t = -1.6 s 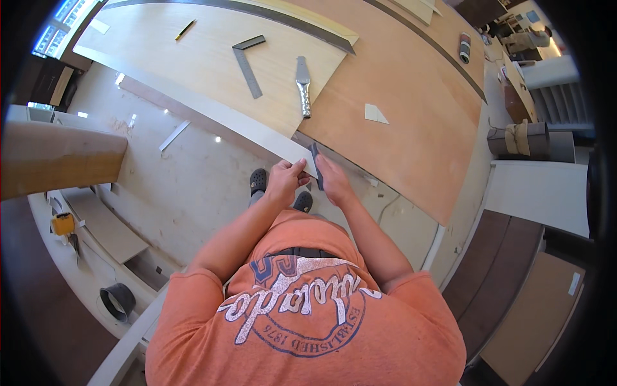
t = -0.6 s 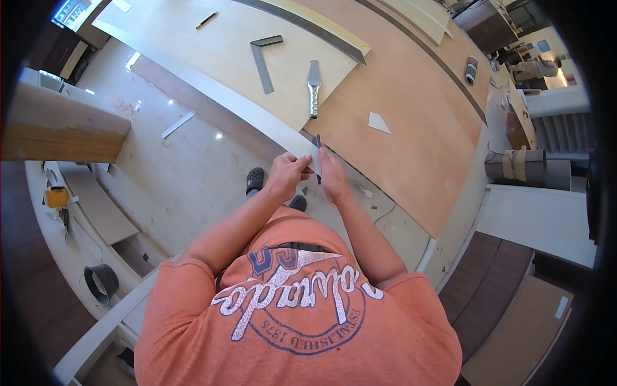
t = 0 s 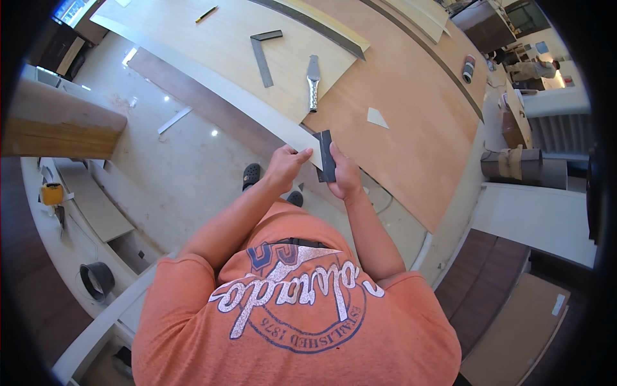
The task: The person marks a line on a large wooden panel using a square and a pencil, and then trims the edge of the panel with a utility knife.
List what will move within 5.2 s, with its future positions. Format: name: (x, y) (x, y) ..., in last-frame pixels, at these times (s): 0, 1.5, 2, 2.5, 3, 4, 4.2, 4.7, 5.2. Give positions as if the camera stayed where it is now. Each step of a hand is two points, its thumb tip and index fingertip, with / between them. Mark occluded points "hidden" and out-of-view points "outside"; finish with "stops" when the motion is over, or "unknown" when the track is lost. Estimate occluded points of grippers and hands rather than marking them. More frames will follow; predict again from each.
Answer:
long white laminate strip: (221, 89) (208, 83) (215, 85) stops
dark gray sanding block: (326, 156) (309, 153) (316, 162) (314, 178) (317, 174) (317, 170) (316, 177) (314, 161) (317, 161)
right hand: (335, 147)/(318, 149) (312, 157)/(304, 154) (317, 159)/(313, 152) (316, 165)/(309, 157) (325, 159)/(308, 158) (321, 160)/(305, 160) (318, 165)/(308, 164) (316, 157)/(305, 150) (318, 159)/(310, 150)

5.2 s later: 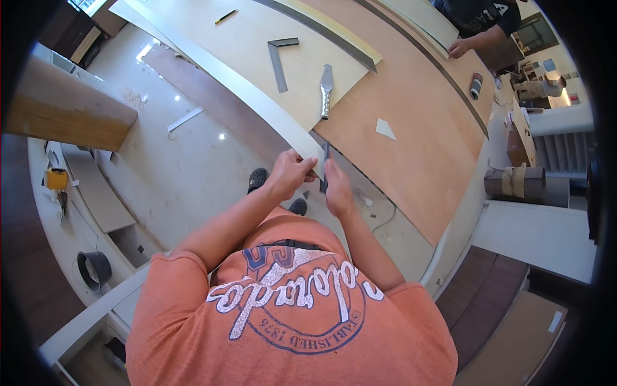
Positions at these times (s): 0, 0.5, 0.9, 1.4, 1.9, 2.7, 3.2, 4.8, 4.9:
dark gray sanding block: (326, 167) (338, 151) (321, 173) (326, 159) (329, 183) (337, 129) (369, 134) stops
left hand: (316, 154)/(314, 159) (310, 159)/(311, 161) (308, 151)/(308, 155) (313, 153)/(311, 159) (314, 151)/(307, 160) (313, 161)/(312, 167) (310, 158)/(311, 161) (304, 160)/(304, 157) (305, 160)/(305, 157)
right hand: (327, 165)/(319, 156) (343, 141)/(331, 137) (329, 167)/(323, 155) (331, 160)/(321, 153) (342, 166)/(326, 161) (338, 136)/(342, 130) (334, 147)/(330, 150) (336, 111)/(347, 110) (328, 106)/(342, 104)

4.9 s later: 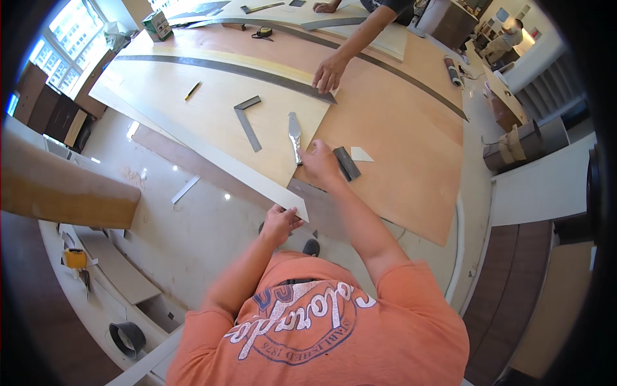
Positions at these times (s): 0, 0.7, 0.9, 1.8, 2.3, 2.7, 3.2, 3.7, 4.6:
dark gray sanding block: (346, 163) (346, 163) (346, 163) (321, 193) (307, 197) (307, 198) (310, 194) (314, 198) (316, 212)
silver metal cutting tool: (295, 137) (366, 109) (375, 111) hidden hidden hidden hidden hidden hidden
left hand: (295, 205)/(295, 202) (296, 210)/(297, 207) (297, 209)/(298, 206) (294, 192)/(295, 193) (295, 194)/(297, 198) (301, 198)/(301, 203) (304, 200)/(304, 204) (297, 192)/(299, 191) (300, 197)/(298, 203)
right hand: (301, 150)/(315, 143) (364, 119)/(369, 120) (372, 112)/(383, 114) (323, 187)/(320, 186) (312, 193)/(302, 189) (314, 192)/(301, 193) (318, 186)/(306, 185) (307, 209)/(323, 178) (318, 200)/(310, 190)

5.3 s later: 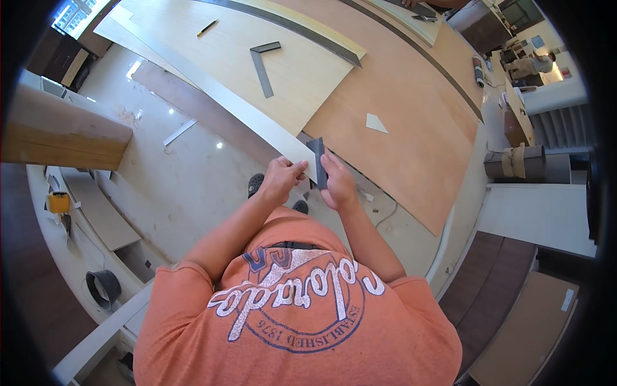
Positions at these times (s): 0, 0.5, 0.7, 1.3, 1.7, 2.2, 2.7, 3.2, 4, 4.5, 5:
long white laminate strip: (220, 95) (219, 94) (221, 92) (214, 83) (204, 79) stops
dark gray sanding block: (319, 162) (320, 174) (316, 176) (386, 154) stops
small white angled offcut: (375, 123) (375, 123) (375, 123) (375, 123) (373, 121) (369, 123) (311, 116) (297, 134) (294, 137) stops
left hand: (308, 159)/(303, 168) (306, 159)/(303, 168) (301, 157)/(299, 165) (288, 139)/(288, 142) (275, 133)/(272, 139) (275, 129)/(273, 140) (275, 129)/(271, 142) (279, 139)/(274, 150) stops
right hand: (324, 158)/(315, 147) (325, 164)/(318, 156) (319, 166)/(312, 156) (392, 149)/(397, 145) (368, 123)/(380, 118) (372, 124)/(380, 122) (317, 121)/(321, 117) (305, 139)/(310, 138) unknown

